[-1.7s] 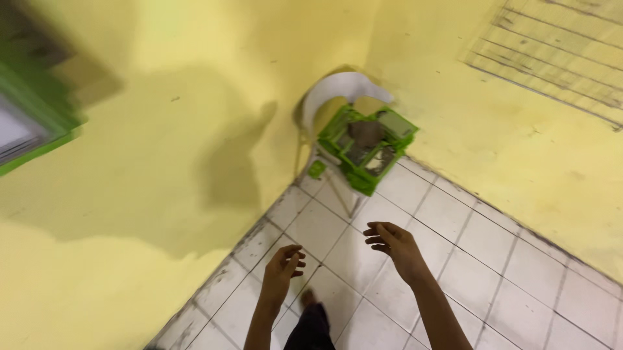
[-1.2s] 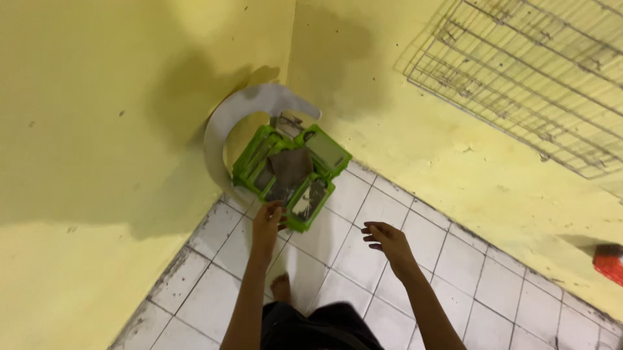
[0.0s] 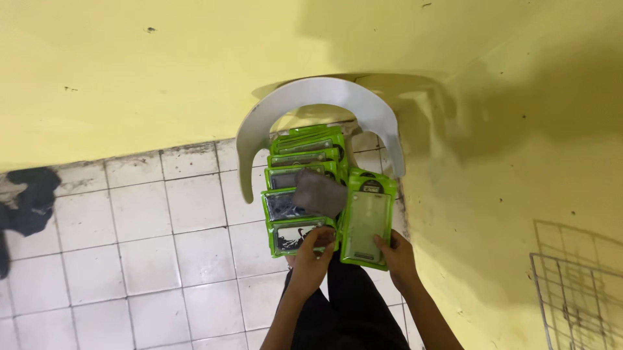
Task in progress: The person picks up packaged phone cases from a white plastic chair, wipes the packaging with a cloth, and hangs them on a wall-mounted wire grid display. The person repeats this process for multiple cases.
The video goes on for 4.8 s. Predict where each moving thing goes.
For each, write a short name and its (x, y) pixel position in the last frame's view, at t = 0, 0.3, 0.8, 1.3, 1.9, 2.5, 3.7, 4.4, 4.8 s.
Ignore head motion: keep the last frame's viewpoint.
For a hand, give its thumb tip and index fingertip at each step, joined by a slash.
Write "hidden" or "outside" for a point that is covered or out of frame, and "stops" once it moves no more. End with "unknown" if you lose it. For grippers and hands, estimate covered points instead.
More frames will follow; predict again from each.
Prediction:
gray-brown cleaning cloth: (319, 193) (319, 193) (337, 184) (305, 223) (274, 271) (288, 263) (307, 273) (264, 271) (318, 225)
clear phone case in green packaging: (368, 222) (308, 229) (266, 246) (291, 248) (277, 260) (271, 301) (263, 263) (271, 250) (236, 279)
left hand: (332, 246)/(331, 233) (303, 231)/(301, 220) (262, 244)/(262, 237) (285, 245)/(278, 225) (249, 271)/(279, 241) (265, 275)/(275, 234) (250, 263)/(252, 245) (253, 257)/(262, 237) (208, 287)/(221, 270)
right hand: (376, 237)/(374, 232) (339, 223)/(340, 220) (354, 183)/(360, 173) (307, 249)/(319, 236) (271, 298)/(271, 259) (280, 289)/(291, 248) (308, 278)/(308, 274) (282, 307)/(260, 287) (327, 219)/(330, 213)

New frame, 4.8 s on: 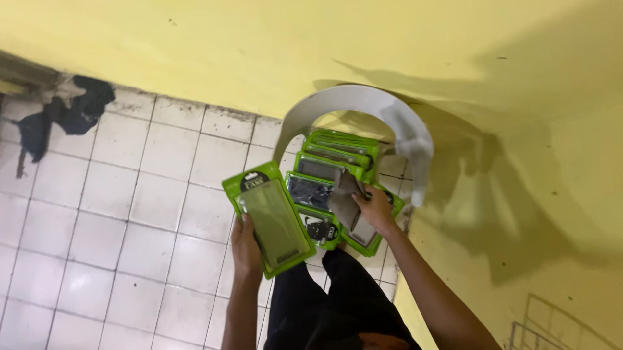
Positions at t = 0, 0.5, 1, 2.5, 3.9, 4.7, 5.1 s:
gray-brown cleaning cloth: (347, 199) (325, 184) (351, 186) stops
clear phone case in green packaging: (269, 220) (271, 245) (196, 246) outside hidden hidden hidden
left hand: (245, 217)/(256, 209) (246, 241)/(258, 232) (150, 258)/(169, 240) outside outside (99, 227)/(117, 224) (256, 244)/(265, 243)
right hand: (355, 197)/(358, 194) (338, 185)/(343, 162) (201, 246)/(202, 231) unknown

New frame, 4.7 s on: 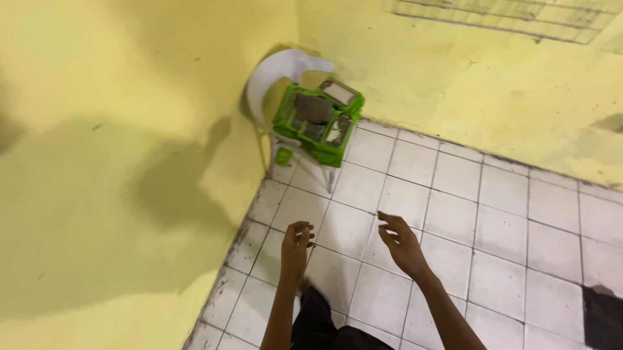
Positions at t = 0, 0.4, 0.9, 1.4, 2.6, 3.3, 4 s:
gray-brown cleaning cloth: (311, 108) (311, 108) (311, 108) (311, 108) (317, 66) (329, 51) (329, 45)
red-labeled phone case in green packaging: (338, 93) (338, 93) (338, 93) (347, 78) (336, 123) (338, 77) (345, 78)
left hand: (306, 228)/(308, 224) (338, 144)/(339, 143) (326, 81)/(325, 83) (326, 83)/(324, 86) (331, 98)/(320, 105) (329, 61)/(329, 48) (337, 54)/(327, 46)
right hand: (380, 229)/(377, 213) (376, 145)/(375, 132) (350, 74)/(346, 68) (346, 76)/(348, 54) (327, 61)/(325, 60) (339, 36)/(332, 43) (350, 35)/(325, 30)

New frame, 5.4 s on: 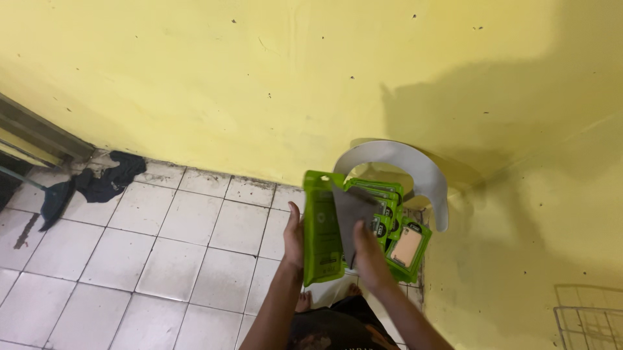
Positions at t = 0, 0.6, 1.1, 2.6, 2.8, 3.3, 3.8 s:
gray-brown cleaning cloth: (354, 216) (330, 177) (324, 197) (383, 191) (378, 196) (384, 204) (384, 204)
red-labeled phone case in green packaging: (324, 228) (329, 231) (320, 206) (341, 205) (349, 202) (344, 213) (261, 208)
left hand: (291, 202)/(327, 195) (299, 190)/(329, 173) (288, 183)/(326, 165) (318, 187)/(340, 181) (326, 187)/(346, 181) (321, 195)/(341, 194) (246, 213)/(226, 203)
right hand: (360, 221)/(359, 215) (309, 194)/(308, 158) (305, 220)/(301, 181) (384, 201)/(387, 185) (374, 209)/(378, 190) (364, 203)/(366, 198) (270, 199)/(263, 199)

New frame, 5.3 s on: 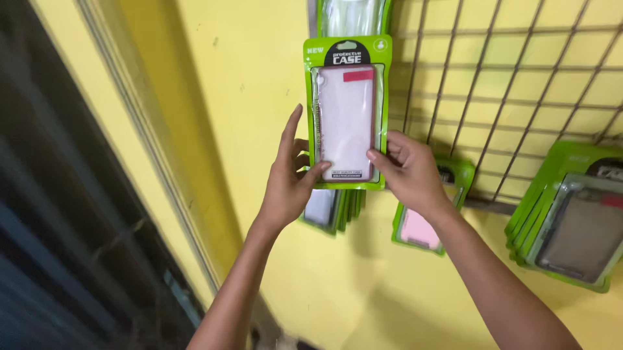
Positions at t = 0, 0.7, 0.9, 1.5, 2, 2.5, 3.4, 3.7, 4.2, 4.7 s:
red-labeled phone case in green packaging: (347, 114) (332, 56) (333, 63) (329, 61) hidden hidden hidden hidden hidden hidden
left hand: (327, 168)/(297, 111) (294, 96)/(289, 49) (295, 103)/(291, 57) (331, 215)/(335, 203) outside outside outside outside outside outside
right hand: (370, 152)/(366, 144) (340, 85)/(341, 79) (343, 92)/(344, 93) (389, 225)/(392, 218) outside outside outside outside outside unknown

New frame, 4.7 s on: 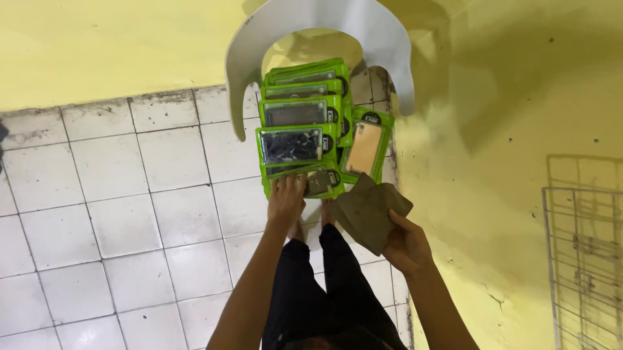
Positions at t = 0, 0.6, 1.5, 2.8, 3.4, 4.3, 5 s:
gray-brown cleaning cloth: (370, 212) (266, 236) outside outside (258, 316) (287, 100) (265, 97)
black-and-white Nike phone case in green packaging: (307, 183) (300, 244) (212, 239) (213, 278) (199, 226) (275, 196) (225, 213)
left hand: (298, 196)/(303, 170) (266, 252)/(306, 229) (123, 296)/(205, 236) (144, 322)/(170, 254) (153, 247)/(191, 211) (251, 189)/(267, 179) (184, 227)/(205, 208)
right hand: (393, 212)/(379, 201) (251, 285)/(251, 219) outside outside (295, 324)/(280, 284) (313, 120)/(286, 100) (235, 174)/(234, 165)

